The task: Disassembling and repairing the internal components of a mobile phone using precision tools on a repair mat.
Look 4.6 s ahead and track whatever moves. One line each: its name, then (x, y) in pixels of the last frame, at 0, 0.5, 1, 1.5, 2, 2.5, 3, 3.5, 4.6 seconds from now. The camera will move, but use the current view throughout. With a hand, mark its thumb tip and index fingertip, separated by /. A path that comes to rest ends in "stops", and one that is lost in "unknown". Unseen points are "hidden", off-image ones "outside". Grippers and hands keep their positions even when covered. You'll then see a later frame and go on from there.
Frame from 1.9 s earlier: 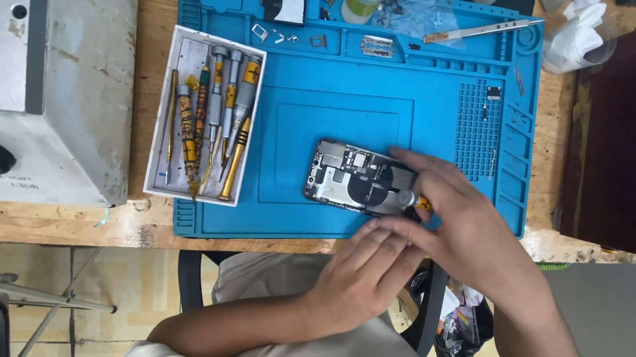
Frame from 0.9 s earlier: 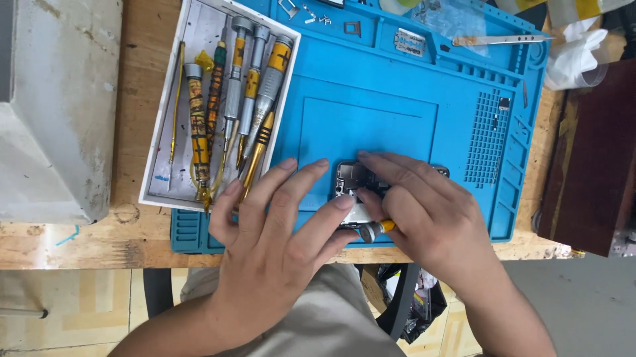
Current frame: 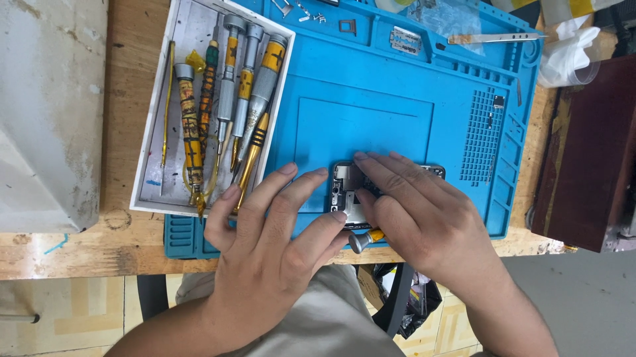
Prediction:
opened smartphone: (386, 196) (388, 198) (401, 204) (400, 202) (402, 206) (395, 201) stops
yellow and silver precision screwdriver: (371, 238) (382, 222) (428, 228) (409, 223) (385, 253) (397, 228) (524, 230) (603, 138) (577, 122)
small metal shield plate: (347, 175) (355, 176) (364, 182) (357, 181) (363, 178) (365, 169) hidden hidden (491, 125)
left hand: (354, 234)/(335, 220) (365, 233)/(336, 224) (367, 245)/(341, 230) (375, 244)/(339, 234) (367, 241)/(340, 234) (370, 241)/(335, 233) (367, 245)/(331, 239) (360, 248)/(318, 242) (364, 245)/(333, 239)
right hand: (355, 199)/(386, 211) (380, 178)/(402, 206) (398, 206)/(435, 219) (379, 202)/(415, 215) (388, 202)/(405, 219) (406, 179)/(409, 214) (470, 178)/(518, 225) (548, 150)/(584, 155) (502, 141)/(556, 146)

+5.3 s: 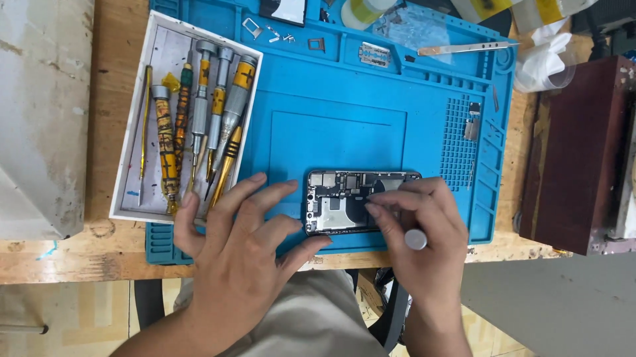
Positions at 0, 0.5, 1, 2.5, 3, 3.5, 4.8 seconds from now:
opened smartphone: (362, 202) (365, 206) (368, 221) (348, 210) stops
yellow and silver precision screwdriver: (415, 239) (425, 241) (428, 264) (352, 183) (385, 207) (353, 214) (383, 212)
left hand: (333, 239)/(291, 230) (334, 251)/(292, 245) (336, 285)/(309, 239) (321, 249)/(289, 223) (321, 247)/(287, 224) stops
right hand: (372, 204)/(375, 197) (383, 247)/(399, 192) (391, 264)/(414, 196) (336, 187)/(342, 180) (358, 201)/(352, 194) (344, 197)/(331, 192) (363, 214)/(349, 212)

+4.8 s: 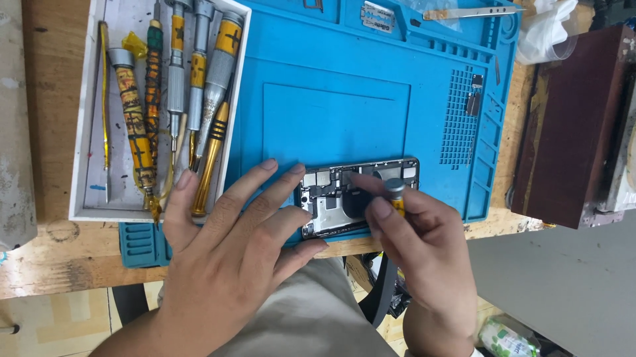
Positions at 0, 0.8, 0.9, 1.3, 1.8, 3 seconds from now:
opened smartphone: (359, 198) (389, 194) (391, 191) (386, 190) (368, 191) (351, 199)
yellow and silver precision screwdriver: (397, 201) (400, 215) (398, 214) (405, 206) (389, 221) (367, 244)
left hand: (329, 240)/(292, 225) (327, 217)/(366, 178) (322, 217)/(365, 177) (302, 216)/(356, 174) (293, 213)/(340, 171) (298, 228)/(324, 177)
right hand: (377, 204)/(358, 202) (388, 220)/(361, 189) (386, 219)/(360, 190) (388, 214)/(389, 234) (376, 227)/(346, 193) (346, 245)/(328, 275)

